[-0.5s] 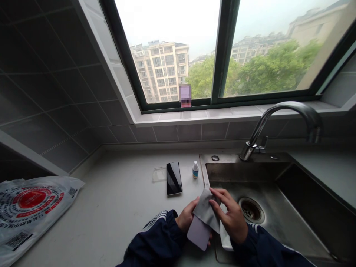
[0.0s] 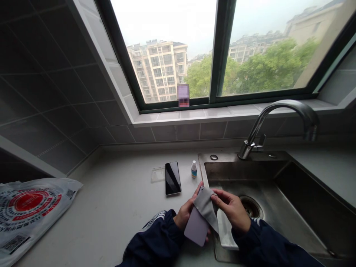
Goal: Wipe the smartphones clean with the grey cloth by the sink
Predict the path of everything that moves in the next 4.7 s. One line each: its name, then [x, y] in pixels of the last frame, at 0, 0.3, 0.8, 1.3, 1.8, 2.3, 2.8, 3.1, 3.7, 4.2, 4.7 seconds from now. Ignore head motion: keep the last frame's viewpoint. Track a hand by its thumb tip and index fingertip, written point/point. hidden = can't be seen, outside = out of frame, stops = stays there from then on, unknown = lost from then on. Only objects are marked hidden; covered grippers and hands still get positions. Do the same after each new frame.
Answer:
lilac smartphone: [200, 218] [199, 217] [199, 219] [197, 215] [195, 212] [200, 214] [199, 211] [198, 209] [200, 210] [198, 218] [196, 209]
grey cloth: [207, 208] [206, 207] [208, 208] [210, 209] [205, 204] [213, 207] [213, 204] [211, 193] [201, 197] [203, 204] [194, 210]
left hand: [195, 193]/[210, 195] [196, 194]/[203, 191] [198, 197]/[201, 188] unknown
right hand: [212, 197]/[208, 191] [213, 196]/[207, 191] [213, 197]/[207, 192] [213, 198]/[209, 195] [211, 198]/[209, 192] [210, 199]/[211, 191] [211, 198]/[205, 201] [214, 194]/[210, 198] [203, 218]/[196, 202] [197, 231]/[193, 202] [195, 262]/[184, 229]

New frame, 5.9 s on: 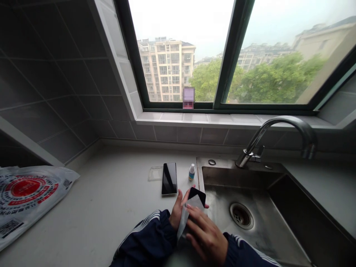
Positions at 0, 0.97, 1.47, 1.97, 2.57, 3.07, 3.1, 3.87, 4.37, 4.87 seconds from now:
lilac smartphone: [194, 211] [191, 217] [190, 216] [190, 222] [151, 188] [150, 177] [150, 177] [154, 175] stops
grey cloth: [189, 214] [190, 219] [192, 213] [194, 208] [204, 200] [203, 204] stops
left hand: [180, 188]/[195, 186] [178, 196]/[196, 190] [179, 196]/[195, 190] [185, 197]/[201, 199] [153, 174]/[155, 173] [153, 171]/[146, 164] [153, 171]/[146, 164] [159, 169]/[152, 162] [171, 179]/[166, 170] [177, 181]/[162, 165]
right hand: [192, 233]/[182, 218] [191, 227]/[184, 206] unknown

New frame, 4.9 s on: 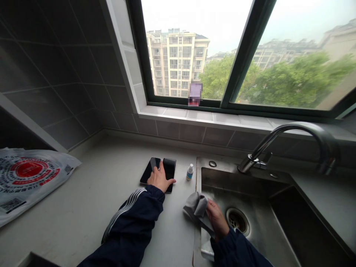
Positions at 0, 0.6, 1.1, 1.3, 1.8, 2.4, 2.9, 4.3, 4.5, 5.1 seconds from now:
white-backed smartphone: [167, 175] [170, 175] [170, 175] [167, 175] [170, 188] [184, 204] [185, 207] [189, 224] [187, 223] [188, 220]
grey cloth: [197, 208] [197, 207] [196, 207] [197, 208] [200, 206] [213, 200] [188, 208] [196, 206] [192, 206] [187, 211]
left hand: [175, 179]/[161, 161] [175, 179]/[166, 164] [172, 173]/[168, 171] [167, 174]/[169, 170] [156, 181]/[177, 182] [172, 191]/[192, 195] [171, 191]/[194, 199] [180, 197]/[196, 199] [178, 194]/[196, 197] [178, 192]/[197, 201]
right hand: [202, 199]/[197, 200] [202, 199]/[198, 200] [202, 199]/[197, 199] [203, 199]/[197, 198] [206, 196]/[200, 195] [223, 196]/[208, 186] [179, 243]/[175, 213] [189, 218]/[188, 197] [188, 219]/[186, 199] [187, 234]/[180, 211]

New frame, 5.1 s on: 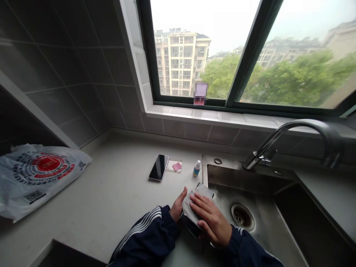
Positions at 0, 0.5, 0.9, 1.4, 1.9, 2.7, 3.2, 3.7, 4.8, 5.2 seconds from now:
white-backed smartphone: [197, 211] [198, 213] [198, 214] [197, 213] [194, 208] [193, 202] [193, 203] stops
grey cloth: [197, 203] [198, 204] [199, 199] [199, 202] [194, 202] [189, 205] [198, 198] [196, 198] [193, 203] [192, 205]
left hand: [187, 186]/[206, 194] [189, 188]/[207, 195] [190, 189]/[207, 192] [189, 188]/[206, 193] [185, 186]/[205, 191] [177, 184]/[202, 199] unknown
right hand: [198, 223]/[190, 204] [200, 217]/[192, 200] [200, 215]/[193, 195] [200, 217]/[192, 198] [194, 225]/[188, 201] [187, 238]/[179, 213] [198, 202]/[193, 187] [199, 202]/[193, 188] unknown

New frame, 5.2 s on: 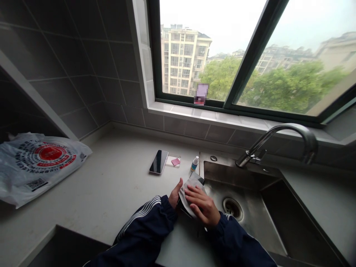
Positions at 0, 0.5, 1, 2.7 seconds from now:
grey cloth: [190, 195] [193, 194] stops
right hand: [192, 207]/[184, 198] [196, 195]/[189, 187] [199, 192]/[194, 183] [195, 195]/[192, 182]

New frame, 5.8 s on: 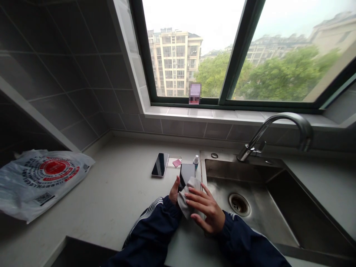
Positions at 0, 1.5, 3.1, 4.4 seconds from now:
white-backed smartphone: [187, 185] hidden [189, 194] [189, 190]
grey cloth: [190, 197] [195, 189] [200, 186] [188, 197]
right hand: [194, 216]/[186, 202] [195, 200]/[191, 184] [202, 195]/[194, 191] [189, 226]/[180, 207]

